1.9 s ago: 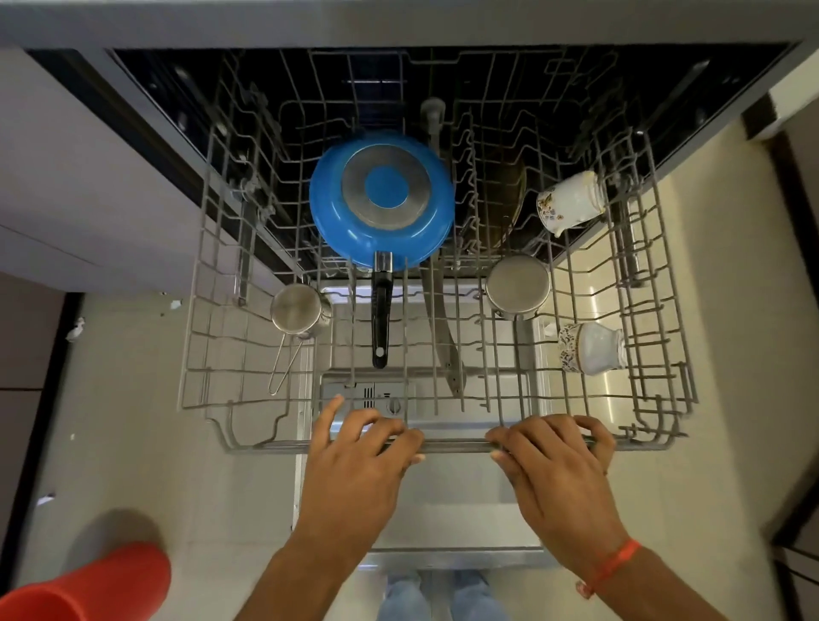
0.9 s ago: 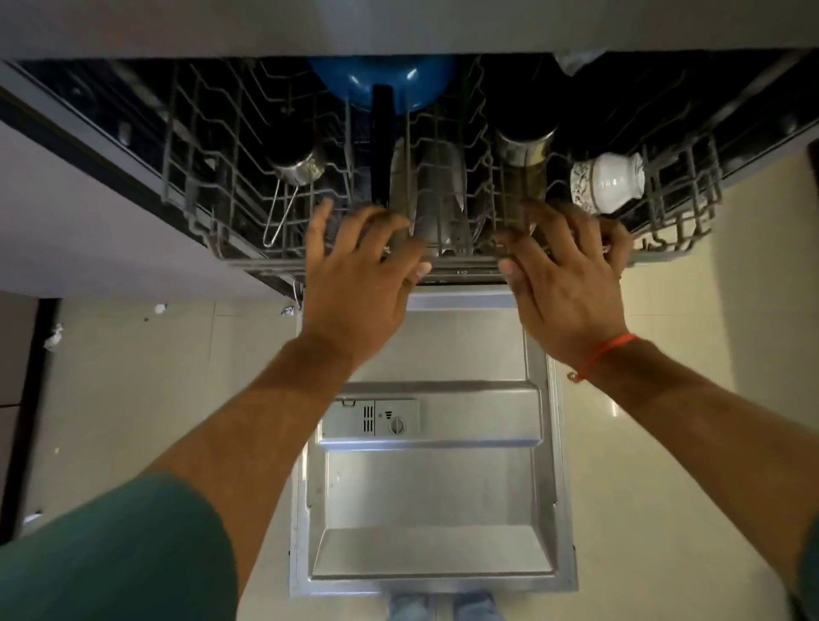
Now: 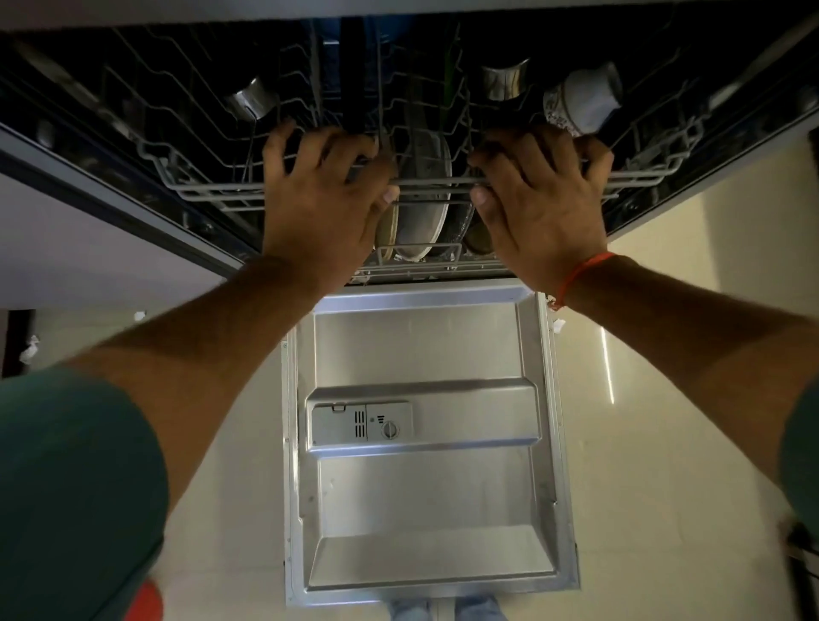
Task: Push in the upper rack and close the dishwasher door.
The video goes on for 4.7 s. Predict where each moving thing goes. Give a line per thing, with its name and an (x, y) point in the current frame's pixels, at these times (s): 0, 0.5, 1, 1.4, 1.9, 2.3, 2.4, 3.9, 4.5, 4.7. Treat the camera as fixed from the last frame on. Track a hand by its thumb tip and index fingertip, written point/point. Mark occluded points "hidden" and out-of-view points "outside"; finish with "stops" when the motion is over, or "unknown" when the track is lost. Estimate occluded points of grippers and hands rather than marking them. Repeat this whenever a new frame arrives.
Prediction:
grey wire upper dishwasher rack: (422, 100) (416, 86) (417, 140) stops
stainless steel dishwasher door: (427, 433) (427, 433) (427, 433) (427, 433) (427, 433) (427, 433) (427, 433) (435, 516) (451, 578) (455, 583)
left hand: (380, 179)/(375, 163) (392, 202)/(381, 150) (368, 454)/(332, 408) (358, 603)/(348, 575) outside outside outside outside outside outside
right hand: (485, 181)/(489, 155) (465, 195)/(479, 138) (475, 446)/(490, 390) (502, 569)/(508, 519) outside outside outside outside outside outside

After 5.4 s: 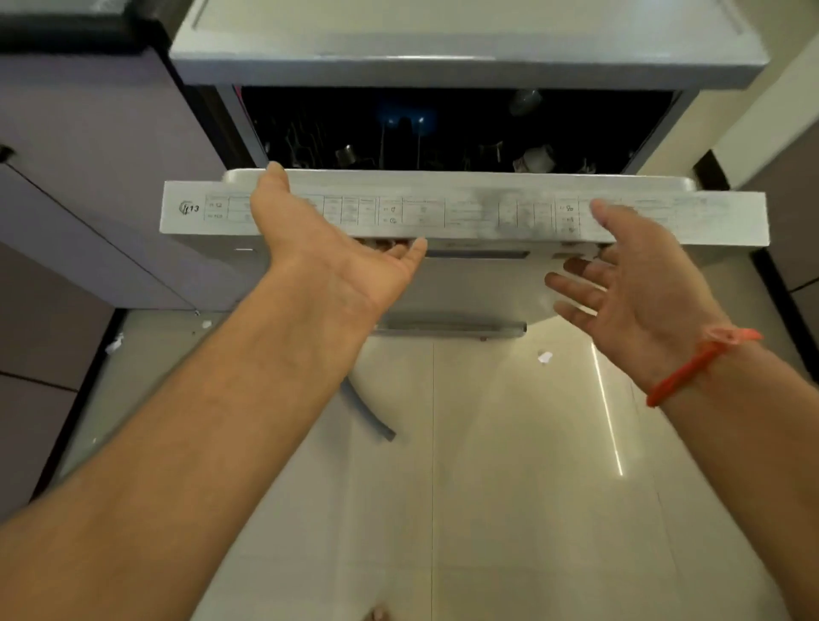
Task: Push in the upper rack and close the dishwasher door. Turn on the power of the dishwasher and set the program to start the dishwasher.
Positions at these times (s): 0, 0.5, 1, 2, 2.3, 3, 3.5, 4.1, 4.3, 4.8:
stainless steel dishwasher door: (454, 262) (443, 222) (444, 220) (443, 217) (442, 219) (433, 231) stops
right hand: (587, 201)/(585, 215) (509, 136)/(543, 54) (489, 97)/(513, 31) (484, 88)/(522, 37) (478, 91)/(521, 34) (458, 82)/(509, 20) outside/(498, 4) outside outside outside

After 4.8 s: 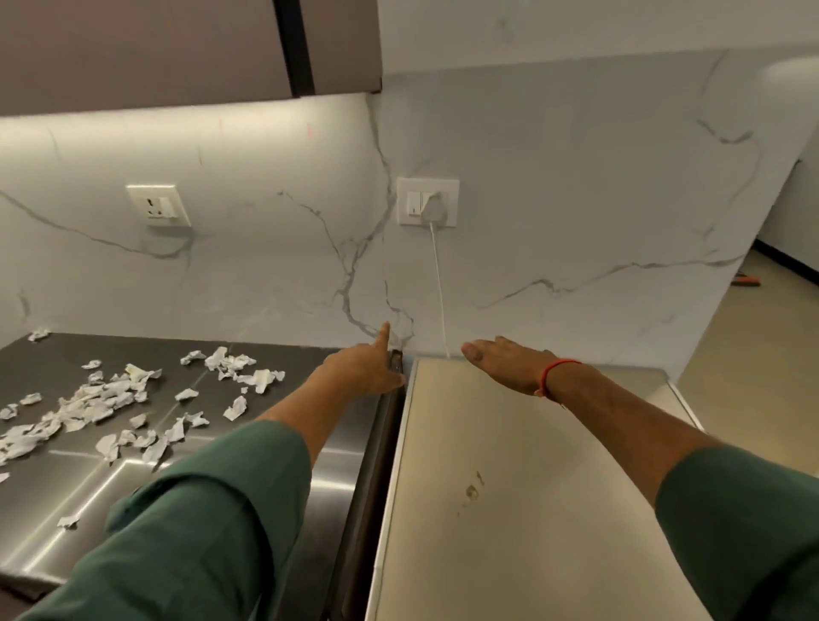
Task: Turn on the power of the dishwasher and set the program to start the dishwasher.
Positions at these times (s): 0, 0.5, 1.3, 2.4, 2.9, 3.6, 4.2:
left hand: (401, 375)/(385, 317) (399, 277)/(389, 225) (408, 258)/(406, 209) (409, 352)/(405, 292) (428, 480)/(431, 401) outside outside
right hand: (461, 340)/(471, 337) (437, 281)/(455, 275) (453, 259)/(468, 253) (456, 337)/(472, 314) (497, 446)/(503, 415) outside outside

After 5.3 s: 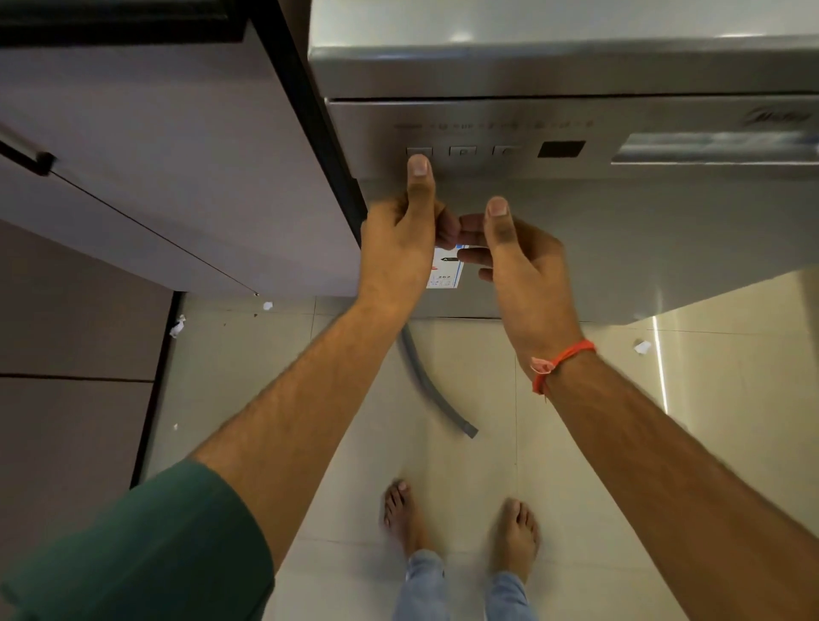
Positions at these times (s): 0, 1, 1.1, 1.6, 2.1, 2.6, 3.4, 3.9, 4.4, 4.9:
left hand: (414, 164)/(449, 227) (467, 169)/(484, 241) (469, 167)/(485, 239) (461, 153)/(487, 227) (461, 156)/(490, 227) (464, 162)/(496, 229) (614, 210)/(638, 280) (746, 219)/(764, 301) (749, 220)/(770, 302) (773, 233)/(784, 303)
right hand: (497, 204)/(461, 229) (534, 221)/(491, 239) (541, 223)/(496, 240) (553, 221)/(510, 238) (559, 217)/(516, 235) (570, 217)/(524, 236) (743, 224)/(670, 242) outside outside outside

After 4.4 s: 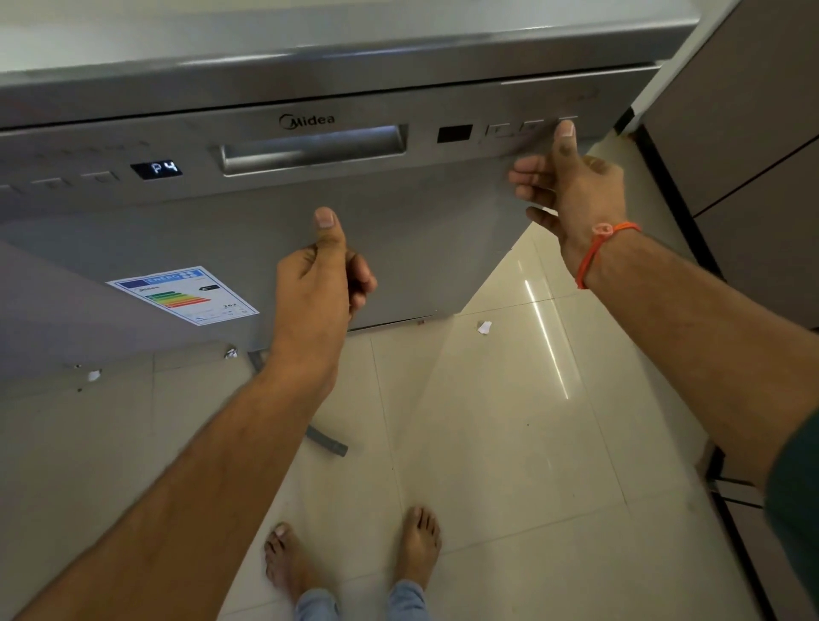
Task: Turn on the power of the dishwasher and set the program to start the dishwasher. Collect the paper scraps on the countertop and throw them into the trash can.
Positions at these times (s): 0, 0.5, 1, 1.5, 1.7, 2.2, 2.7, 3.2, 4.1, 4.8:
left hand: (321, 208)/(365, 274) (339, 216)/(370, 273) (361, 275)/(344, 241) (196, 325)/(68, 142) outside unknown
right hand: (565, 125)/(519, 171) (556, 128)/(524, 165) (453, 178)/(473, 152) (244, 211)/(333, 109) outside/(145, 3) unknown

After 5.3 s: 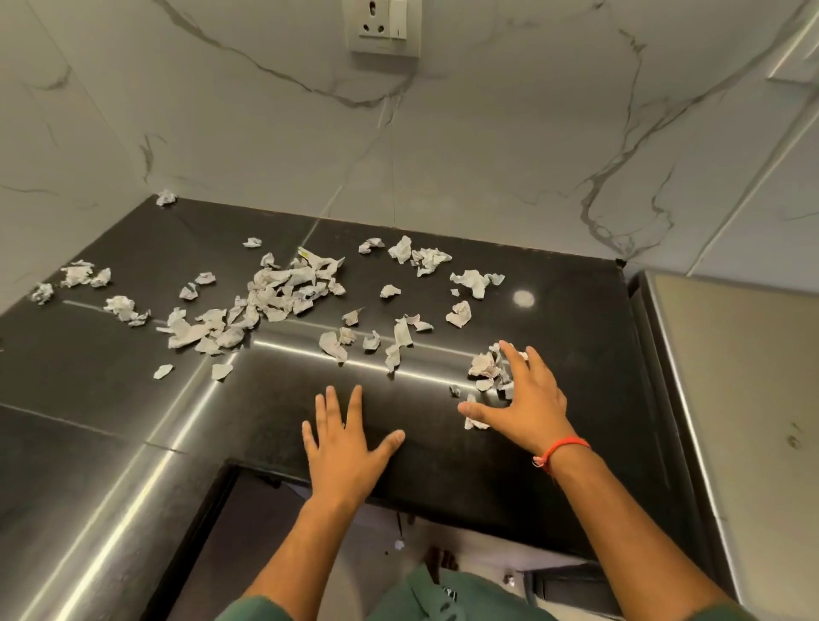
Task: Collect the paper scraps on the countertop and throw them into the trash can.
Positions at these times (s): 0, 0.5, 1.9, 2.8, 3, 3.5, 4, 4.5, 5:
handful of crumpled white paper scraps: (491, 375) (470, 376) (515, 350) (469, 365) (479, 362) (488, 359) (499, 365) (438, 355) (325, 431)
handful of crumpled white paper scraps: (374, 341) (374, 341) (407, 320) (455, 316) (467, 322) (442, 332) (419, 346) (376, 374) (270, 519)
left hand: (400, 425)/(352, 379) (405, 413)/(364, 366) (446, 337)/(412, 288) (467, 332)/(472, 296) (472, 333)/(487, 313) (456, 322)/(445, 325) (422, 334)/(424, 332) (371, 323)/(372, 355) (233, 473)/(251, 517)
right hand: (460, 403)/(499, 339) (444, 391)/(450, 361) (517, 322)/(521, 337) (460, 365)/(460, 347) (465, 356)/(467, 350) (463, 325)/(480, 356) (497, 316)/(505, 337) (438, 301)/(438, 334) (298, 383)/(326, 412)

